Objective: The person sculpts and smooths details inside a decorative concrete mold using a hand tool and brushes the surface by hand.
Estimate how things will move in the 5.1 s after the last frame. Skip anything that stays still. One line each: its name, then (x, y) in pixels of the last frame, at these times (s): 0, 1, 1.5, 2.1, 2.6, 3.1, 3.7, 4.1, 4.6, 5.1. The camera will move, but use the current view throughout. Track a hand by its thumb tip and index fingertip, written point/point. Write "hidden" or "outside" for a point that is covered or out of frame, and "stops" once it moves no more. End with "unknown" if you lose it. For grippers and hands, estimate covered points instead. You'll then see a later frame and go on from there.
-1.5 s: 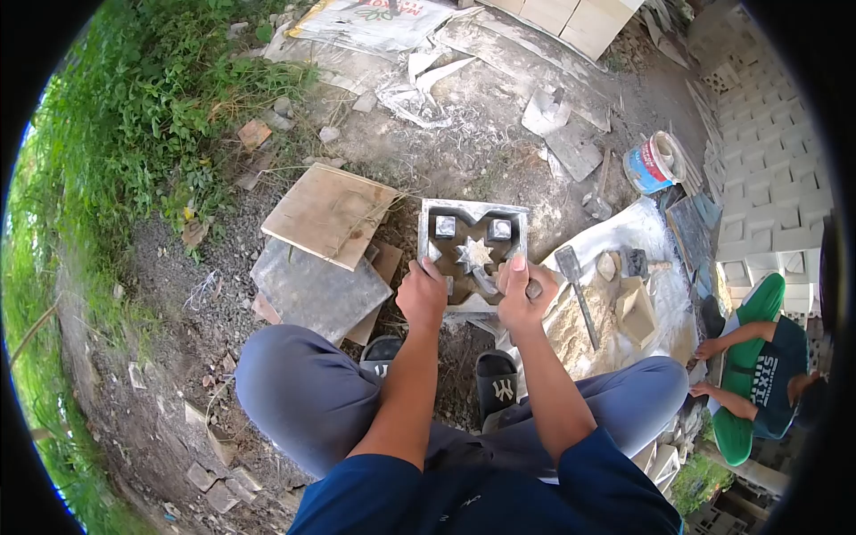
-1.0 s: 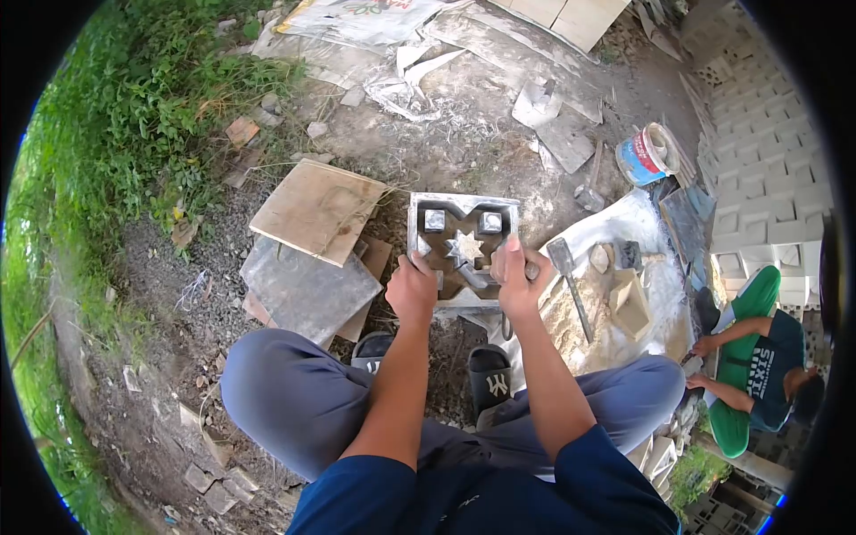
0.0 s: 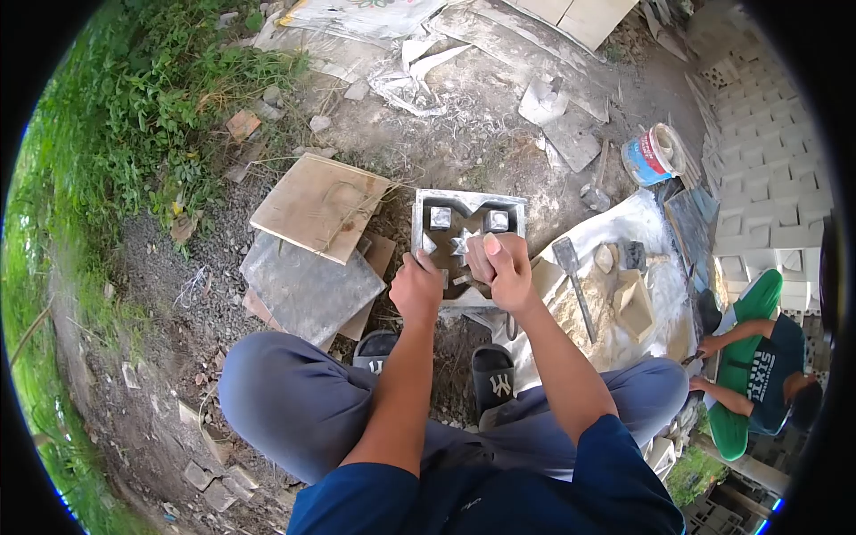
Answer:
right hand: (491, 236)/(495, 271) (491, 237)/(497, 278) (517, 251)/(505, 295) (522, 245)/(508, 285) (520, 243)/(506, 281) (486, 237)/(489, 278) (490, 246)/(498, 289) (483, 247)/(500, 289) (492, 260)/(511, 297) (502, 259)/(514, 297)

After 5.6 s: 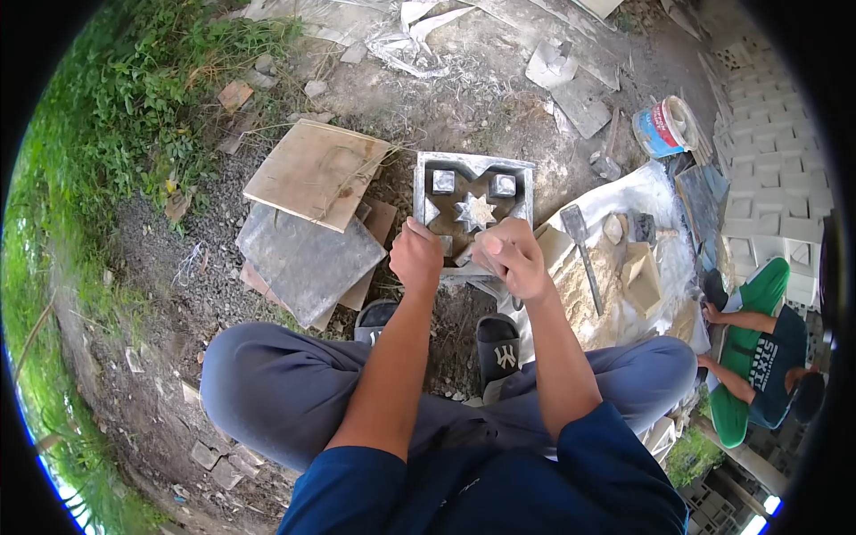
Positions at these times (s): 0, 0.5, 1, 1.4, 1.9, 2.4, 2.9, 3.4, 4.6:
metal tamping tool with flat head: (475, 254) (475, 248) (479, 241) (478, 239) (479, 236) (483, 240) (514, 257) (518, 258) (567, 249)
right hand: (493, 235)/(510, 268) (496, 233)/(509, 258) (516, 232)/(521, 261) (508, 231)/(514, 256) (500, 215)/(506, 247) (506, 210)/(512, 255) (545, 227)/(539, 261) (541, 227)/(530, 264) (583, 257)/(584, 287)

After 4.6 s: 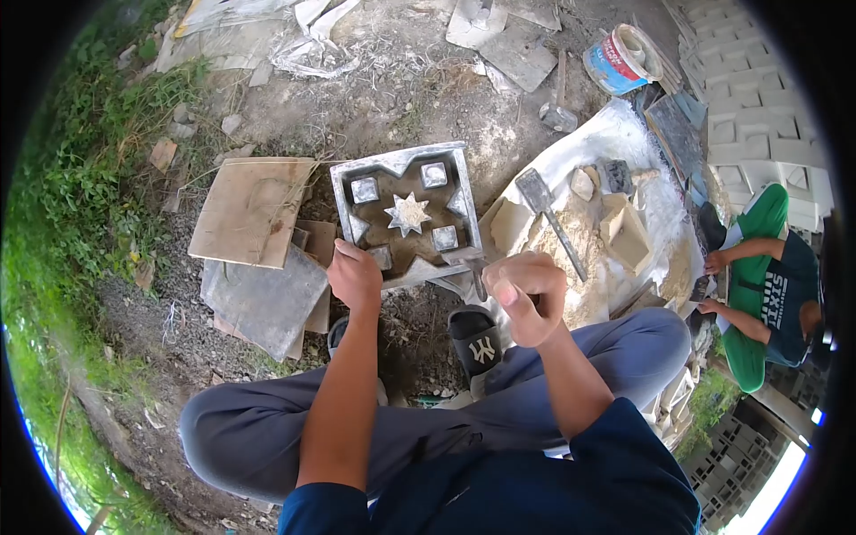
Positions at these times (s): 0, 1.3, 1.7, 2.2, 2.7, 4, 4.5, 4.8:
metal tamping tool with flat head: (479, 267) (460, 261) stops
right hand: (495, 280)/(514, 305) (456, 311)/(489, 327) (478, 297)/(504, 315) (481, 276)/(504, 299) (475, 266)/(500, 293) (473, 303)/(504, 322) (471, 278)/(498, 305) (479, 271)/(503, 299)

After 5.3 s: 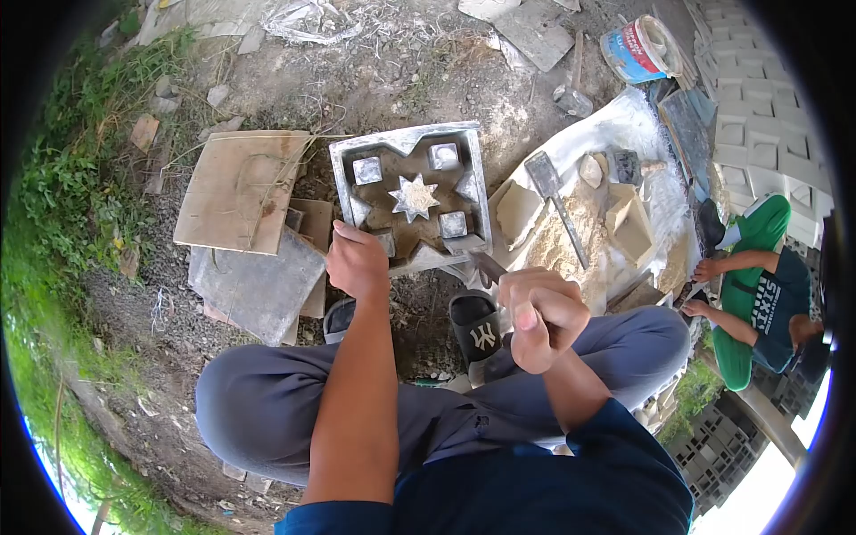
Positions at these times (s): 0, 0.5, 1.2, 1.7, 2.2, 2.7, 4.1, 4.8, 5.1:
metal tamping tool with flat head: (487, 265) (490, 268) (492, 266) (489, 263) (482, 265) (485, 270) (522, 272) (516, 261) (506, 258)
right hand: (517, 299)/(532, 321) (521, 297)/(530, 320) (519, 285)/(535, 314) (521, 292)/(538, 317) (498, 280)/(516, 308) (503, 286)/(525, 313) (608, 330)/(594, 332) (615, 289)/(574, 313) (561, 293)/(556, 310)

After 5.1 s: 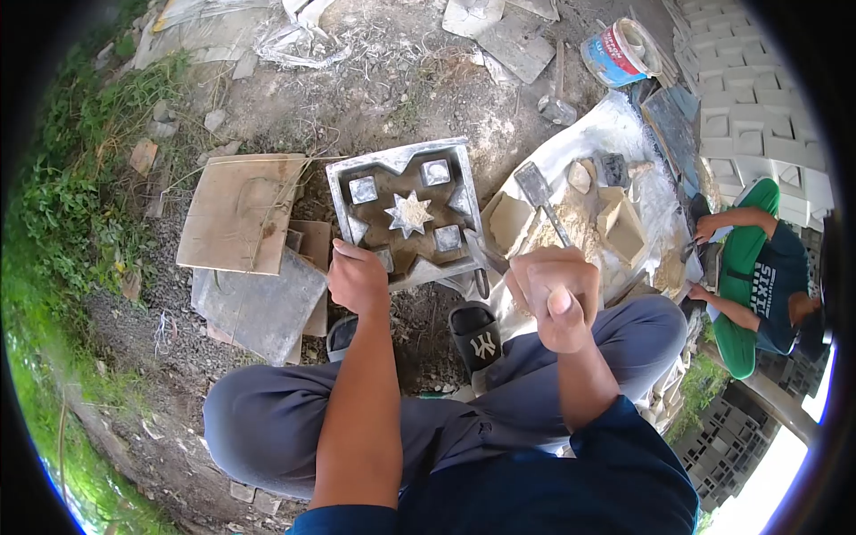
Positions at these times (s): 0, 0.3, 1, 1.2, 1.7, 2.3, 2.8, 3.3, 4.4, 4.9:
metal tamping tool with flat head: (498, 261) (490, 259) (511, 286) (501, 284) (501, 284) (508, 271) (508, 281) (501, 275) (509, 268) (509, 275)
right hand: (550, 288)/(549, 307) (524, 257)/(531, 291) (543, 250)/(539, 283) (532, 246)/(525, 279) (529, 261)/(517, 291) (564, 251)/(543, 282) (582, 247)/(545, 283) (518, 236)/(513, 277) (525, 218)/(514, 258) (518, 230)/(508, 262)

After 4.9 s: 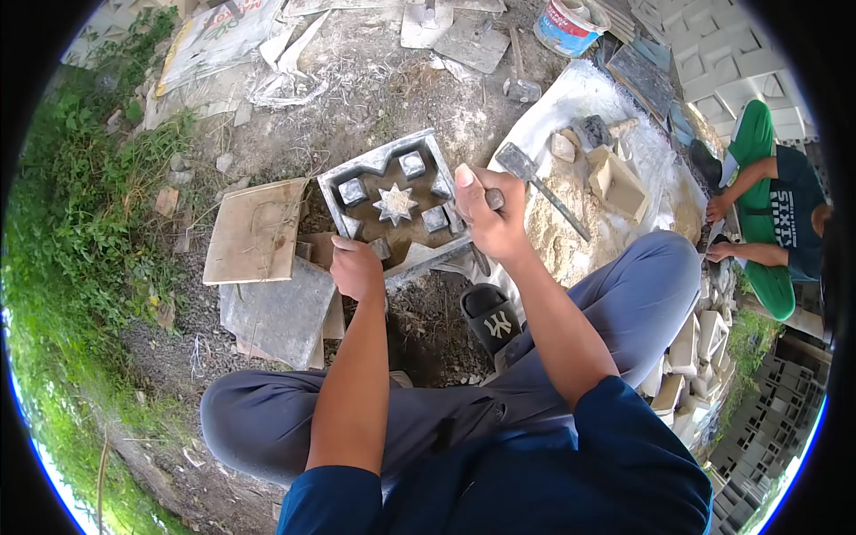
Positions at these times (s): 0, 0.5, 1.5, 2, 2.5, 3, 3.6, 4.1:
metal tamping tool with flat head: (461, 213) (478, 209) (462, 213) (462, 215) (460, 216) (467, 197) (438, 209) (436, 213)
right hand: (453, 167)/(462, 204) (436, 178)/(457, 209) (463, 170)/(472, 210) (458, 171)/(467, 210) (452, 182)/(463, 217) (544, 158)/(511, 182) (474, 201)/(459, 215) (464, 206)/(457, 212)

